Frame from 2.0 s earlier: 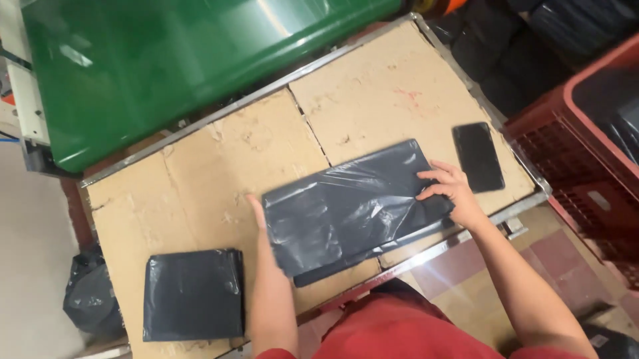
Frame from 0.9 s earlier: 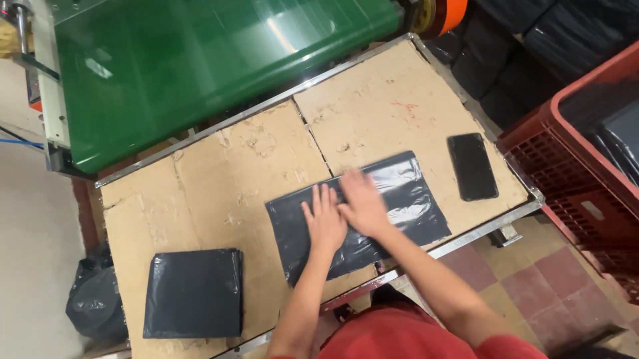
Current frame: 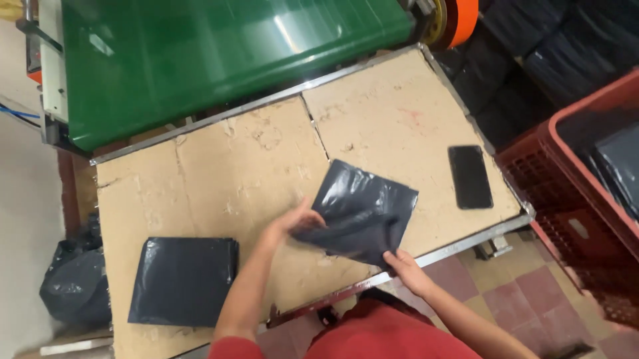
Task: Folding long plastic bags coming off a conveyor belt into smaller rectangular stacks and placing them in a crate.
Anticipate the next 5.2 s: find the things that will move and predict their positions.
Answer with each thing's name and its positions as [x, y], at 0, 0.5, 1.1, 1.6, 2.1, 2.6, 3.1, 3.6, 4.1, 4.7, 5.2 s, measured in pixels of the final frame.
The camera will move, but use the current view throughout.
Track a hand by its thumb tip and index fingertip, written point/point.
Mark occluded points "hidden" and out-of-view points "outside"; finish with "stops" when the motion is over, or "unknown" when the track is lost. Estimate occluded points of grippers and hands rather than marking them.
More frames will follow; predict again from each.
black plastic bag: [359, 214] [369, 217] [271, 236] [234, 252] [236, 255] [508, 187] [584, 157] [601, 152] [601, 152] hidden hidden
black plastic bag: [185, 281] [185, 281] [185, 281] [208, 271] [228, 270] [561, 201] outside hidden hidden hidden hidden
left hand: [312, 198]/[327, 223] [327, 198]/[307, 192] [178, 280]/[165, 287] [152, 276]/[135, 279] [194, 280]/[191, 264] [560, 191]/[531, 166] [627, 134]/[620, 123] [535, 174]/[532, 168] [266, 269]/[268, 265] [211, 248]/[214, 251] [213, 247]/[215, 252]
right hand: [383, 252]/[385, 261] [396, 230]/[395, 236] [271, 252]/[273, 235] [217, 276]/[230, 256] [248, 263]/[246, 241] [630, 228]/[624, 225] outside outside [358, 205]/[368, 182] [353, 202]/[359, 181] [353, 202]/[358, 182]

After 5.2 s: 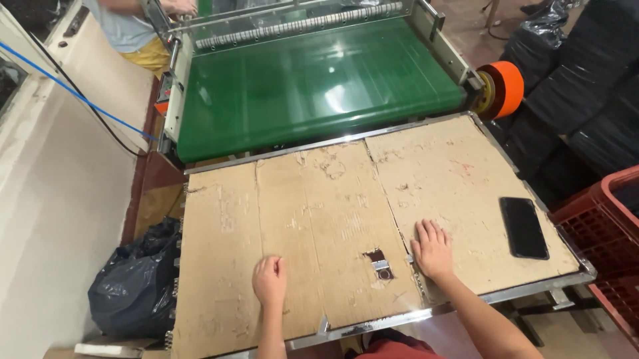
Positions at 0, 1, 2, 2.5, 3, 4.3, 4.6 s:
black plastic bag: [261, 24] [261, 24] [255, 141] [245, 244] outside [274, 239] [273, 240]
black plastic bag: [360, 8] [360, 8] [396, 122] [412, 158] stops
left hand: [279, 259]/[280, 265] [280, 165]/[286, 169] [262, 221]/[258, 226] [201, 353]/[195, 323] outside [299, 254]/[291, 237] [292, 249]/[287, 242]
right hand: [412, 239]/[417, 222] [400, 145]/[397, 148] [388, 207]/[381, 214] [336, 269]/[353, 255] outside/[422, 349] [312, 200]/[326, 193] [297, 190]/[302, 185]

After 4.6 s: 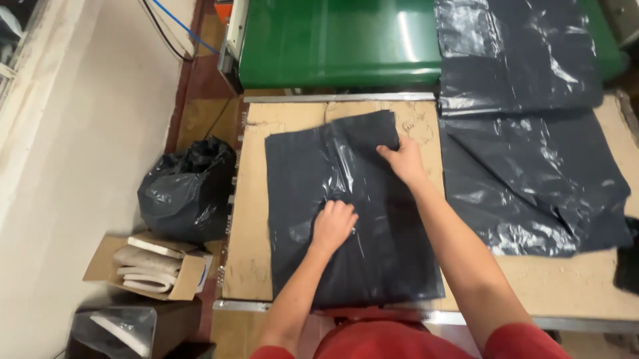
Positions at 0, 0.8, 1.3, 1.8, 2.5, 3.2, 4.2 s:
black plastic bag: [351, 211] [355, 264] [349, 270] [337, 276] [326, 244] [327, 252] [327, 252]
black plastic bag: [527, 120] [527, 120] [527, 120] [527, 120] [527, 120] [512, 136] [532, 120]
left hand: [355, 213]/[351, 204] [284, 225]/[272, 216] [323, 300]/[303, 260] [327, 341]/[322, 337] [288, 229]/[278, 225] [558, 195]/[569, 192] [482, 250]/[476, 211]
right hand: [378, 150]/[385, 144] [429, 245]/[419, 248] [382, 238]/[396, 210] [341, 331]/[326, 315] [458, 262]/[447, 262] [594, 187]/[607, 181] [628, 172]/outside

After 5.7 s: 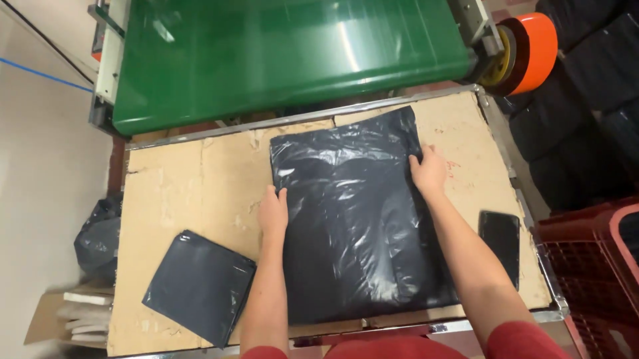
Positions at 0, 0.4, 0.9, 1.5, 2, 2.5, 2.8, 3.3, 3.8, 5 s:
black plastic bag: [359, 219] [360, 221] [361, 228] [364, 265] [370, 263] [361, 268] [370, 261] [383, 251] [393, 256] [226, 274]
left hand: [284, 190]/[274, 191] [283, 198]/[277, 196] [319, 191]/[343, 194] [293, 237]/[282, 226] [347, 287]/[326, 255] [330, 295]/[310, 259] [325, 324]/[317, 321] [332, 230]/[336, 243] [355, 239]/[339, 236] [185, 258]/[168, 255]
right hand: [410, 158]/[420, 155] [396, 162]/[416, 149] [386, 161]/[388, 150] [458, 294]/[441, 291] [377, 274]/[390, 243] [393, 234]/[409, 207] [341, 334]/[337, 300] [409, 291]/[399, 292] [417, 285]/[411, 291] [235, 293]/[254, 267]

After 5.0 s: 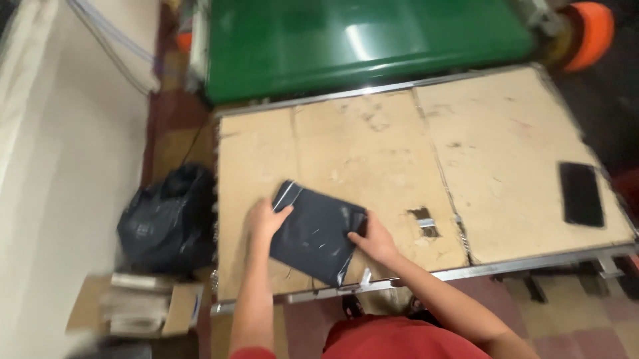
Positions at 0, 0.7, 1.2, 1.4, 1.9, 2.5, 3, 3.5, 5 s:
black plastic bag: [316, 235] [537, 250] outside outside hidden hidden hidden hidden hidden
black plastic bag: [316, 232] [483, 237] outside outside outside outside outside hidden hidden
left hand: [292, 209]/[271, 208] [527, 209]/[500, 154] outside outside outside outside [475, 258]/[472, 254] [330, 225]/[328, 220] [319, 145]/[318, 149]
right hand: [349, 235]/[361, 215] [573, 260]/[574, 246] outside outside outside outside [529, 210]/[534, 189] [431, 196]/[445, 174] [439, 128]/[437, 128]

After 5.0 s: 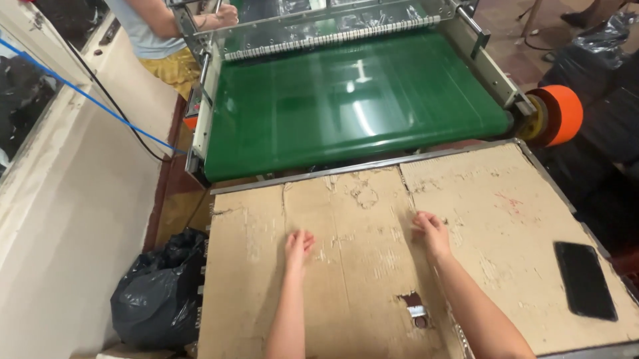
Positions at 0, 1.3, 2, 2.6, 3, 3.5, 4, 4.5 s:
black plastic bag: hidden [291, 199] [297, 223] [298, 247] [300, 242] [298, 235] [342, 322] [318, 268]
black plastic bag: hidden [440, 173] [446, 203] stops
left hand: [303, 228]/[304, 230] [287, 293]/[304, 293] [298, 253]/[299, 248] outside outside outside outside [216, 232]/[230, 226]
right hand: [421, 214]/[419, 213] [418, 271]/[386, 276] [388, 326]/[382, 304] [375, 303]/[365, 322] [369, 307]/[377, 315] [361, 304]/[357, 288] outside [359, 198]/[364, 195]

